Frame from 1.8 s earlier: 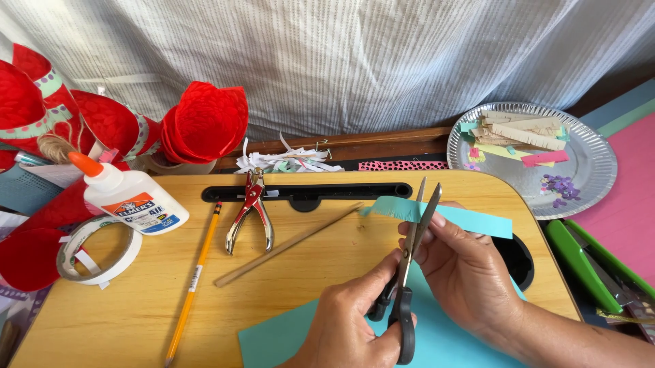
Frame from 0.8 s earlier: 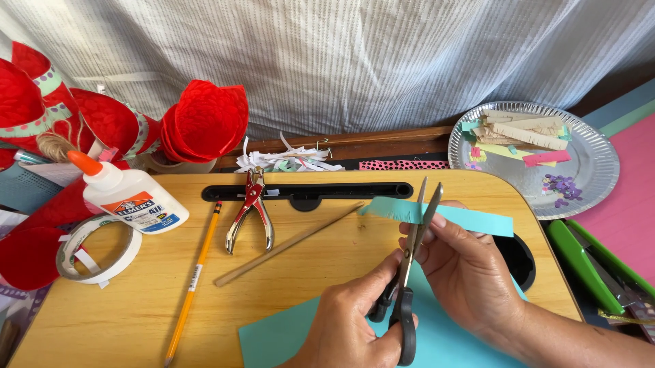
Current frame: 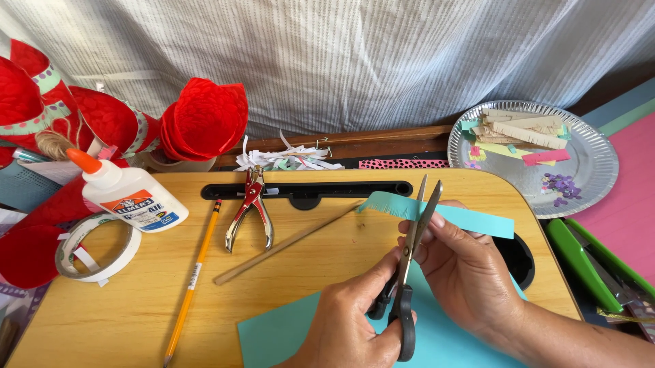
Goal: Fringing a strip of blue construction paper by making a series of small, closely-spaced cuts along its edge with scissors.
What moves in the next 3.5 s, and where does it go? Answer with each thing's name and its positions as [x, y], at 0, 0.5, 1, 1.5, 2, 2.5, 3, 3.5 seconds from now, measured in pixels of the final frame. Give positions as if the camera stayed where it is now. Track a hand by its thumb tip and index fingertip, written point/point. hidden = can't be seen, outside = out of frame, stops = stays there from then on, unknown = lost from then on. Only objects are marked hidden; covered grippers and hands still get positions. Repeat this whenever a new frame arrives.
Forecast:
black-handled scissors: [405, 266] [407, 269] [405, 266] [407, 268] [402, 274] [375, 267] [386, 155] [393, 153]
blue paper strip: [438, 212] [440, 212] [439, 211] [440, 211] [463, 178] [469, 183] [457, 201] [441, 194]
left hand: [403, 316]/[412, 243] [404, 322]/[406, 247] [401, 316]/[404, 246] [408, 319]/[409, 244] [427, 333]/[414, 286] [418, 308]/[390, 258] [394, 205]/[388, 171] [384, 205]/[394, 167]
right hand: [432, 220]/[426, 226] [435, 220]/[425, 230] [434, 218]/[426, 226] [434, 218]/[427, 227] [461, 187]/[457, 193] [454, 188]/[457, 188] [422, 212]/[416, 189] [405, 217]/[401, 186]

